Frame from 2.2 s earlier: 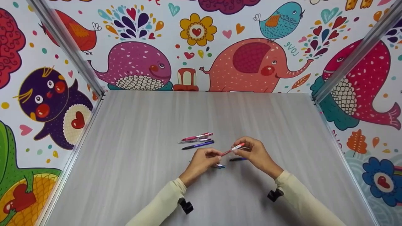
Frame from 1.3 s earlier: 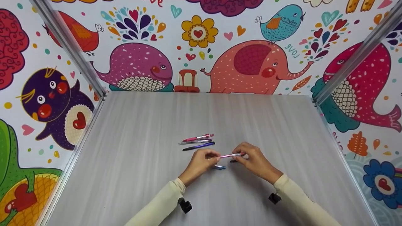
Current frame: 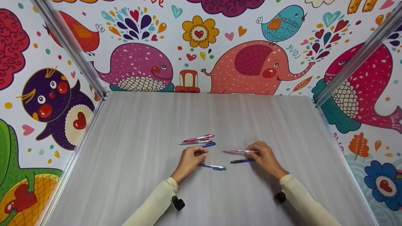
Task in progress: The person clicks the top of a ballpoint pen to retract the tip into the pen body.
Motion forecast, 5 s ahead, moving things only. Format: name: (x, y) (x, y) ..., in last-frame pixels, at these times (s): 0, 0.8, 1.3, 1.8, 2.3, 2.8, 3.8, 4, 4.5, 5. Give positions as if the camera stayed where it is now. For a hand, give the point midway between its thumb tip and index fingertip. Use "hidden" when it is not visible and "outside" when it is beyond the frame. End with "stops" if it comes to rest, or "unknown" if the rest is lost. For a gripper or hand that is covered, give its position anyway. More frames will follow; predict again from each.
left hand: (207, 157) (202, 155) (196, 152) (193, 152) (194, 152) (193, 154) (193, 152) (193, 152) (194, 153) (196, 154)
right hand: (247, 155) (249, 154) (241, 152) (231, 151) (223, 151) (216, 149) stops

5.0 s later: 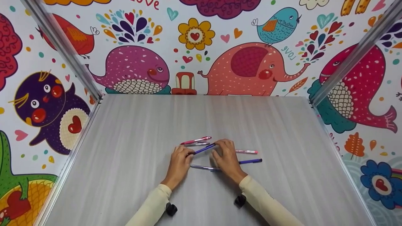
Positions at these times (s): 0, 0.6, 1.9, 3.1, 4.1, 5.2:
blue pen with black grip: (202, 149) (208, 151) (209, 155) (210, 154) (205, 154) (184, 158)
left hand: (193, 156) (200, 160) (209, 166) (209, 165) (199, 165) (179, 168)

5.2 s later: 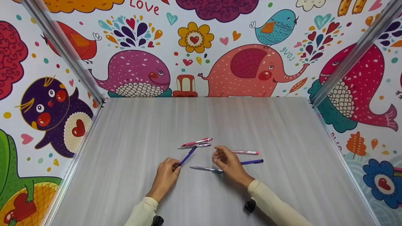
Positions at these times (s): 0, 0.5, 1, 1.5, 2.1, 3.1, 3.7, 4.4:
clear pen with black ink: (194, 146) (194, 146) (194, 146) (194, 146) (194, 146) (195, 149) (202, 147) (210, 149)
left hand: (180, 169) (177, 169) (178, 163) (178, 154) (183, 152) (185, 154) (190, 156) (202, 162)
right hand: (213, 158) (213, 158) (213, 158) (211, 156) (211, 152) (209, 152) (214, 148) (218, 146)

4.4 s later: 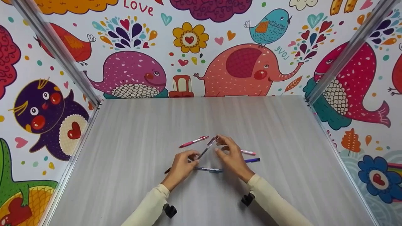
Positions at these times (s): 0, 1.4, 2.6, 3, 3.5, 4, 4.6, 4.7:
clear pen with black ink: (207, 149) (213, 152) (213, 146) (213, 150) (211, 152) (215, 153) (217, 152) (220, 151)
left hand: (200, 162) (212, 169) (214, 164) (208, 163) (204, 162) (204, 161) (200, 159) (198, 159)
right hand: (215, 145) (212, 148) (215, 141) (219, 144) (220, 152) (222, 156) (227, 156) (230, 155)

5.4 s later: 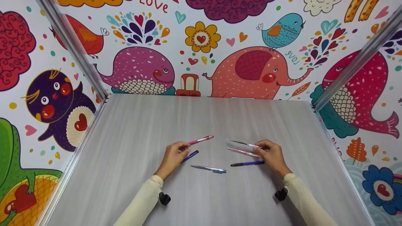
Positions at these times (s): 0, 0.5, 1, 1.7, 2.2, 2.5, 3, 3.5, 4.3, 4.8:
clear pen with black ink: (244, 143) (248, 142) (248, 140) (255, 143) stops
red and white click pen: (199, 141) (199, 141) (199, 141) (199, 141) (199, 141) (199, 141) (199, 140) (200, 141) (204, 140) (214, 139)
left hand: (190, 151) (189, 148) (191, 146) (190, 144) (191, 145) (192, 145) (191, 146) (191, 147) (194, 144) (205, 145)
right hand: (254, 150) (255, 150) (255, 150) (235, 142) (219, 142) (214, 141) (211, 142) (210, 144) (216, 144) (226, 140)

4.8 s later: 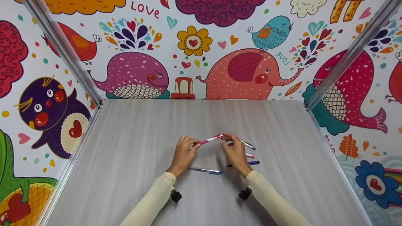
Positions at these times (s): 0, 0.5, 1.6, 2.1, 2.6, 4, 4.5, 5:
red and white click pen: (209, 140) (215, 142) (220, 151) (220, 153) (222, 157) (220, 157) (214, 155) (208, 153)
left hand: (200, 147) (210, 151) (221, 165) (221, 167) (224, 168) (214, 166) (207, 161) (201, 159)
right hand: (221, 141) (224, 138) (220, 142) (218, 146) (220, 147) (227, 156) (225, 157) (219, 155)

